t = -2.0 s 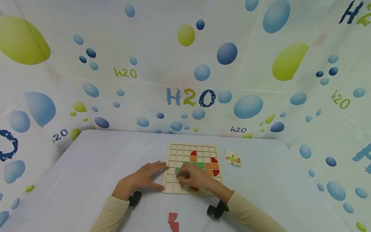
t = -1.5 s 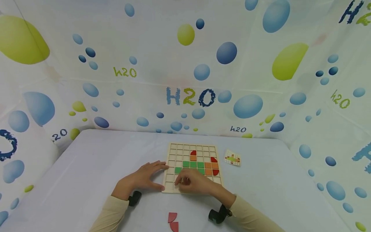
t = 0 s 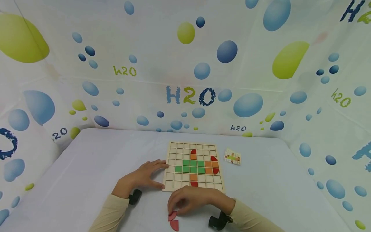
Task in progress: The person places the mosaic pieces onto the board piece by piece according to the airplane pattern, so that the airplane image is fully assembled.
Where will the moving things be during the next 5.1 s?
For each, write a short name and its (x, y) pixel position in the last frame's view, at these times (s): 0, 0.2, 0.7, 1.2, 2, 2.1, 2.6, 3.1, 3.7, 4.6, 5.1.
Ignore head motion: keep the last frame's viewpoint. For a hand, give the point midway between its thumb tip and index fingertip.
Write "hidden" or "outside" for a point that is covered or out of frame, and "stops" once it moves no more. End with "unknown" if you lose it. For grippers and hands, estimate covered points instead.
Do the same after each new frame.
red quarter-circle mosaic piece: (172, 216) (172, 216) (172, 215) (173, 210) (176, 195) (176, 193) (177, 183) (179, 173) (181, 165) stops
right hand: (169, 214) (168, 215) (168, 216) (168, 213) (170, 197) (170, 194) (171, 185) (172, 176) (174, 167) stops

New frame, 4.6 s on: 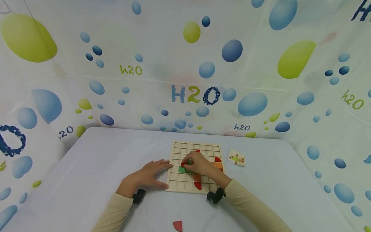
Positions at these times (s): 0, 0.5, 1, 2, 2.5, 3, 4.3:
right hand: (178, 165) (178, 166) (178, 164) (177, 172) (176, 180) (174, 193) (174, 227)

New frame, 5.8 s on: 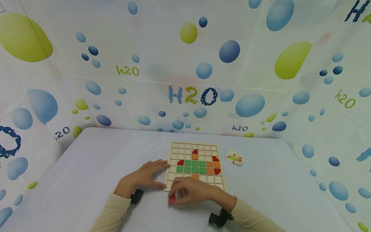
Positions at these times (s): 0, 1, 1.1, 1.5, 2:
red quarter-circle mosaic piece: (172, 200) (174, 175) (175, 174) (174, 170) hidden
right hand: (167, 202) (169, 176) (170, 175) (170, 171) unknown

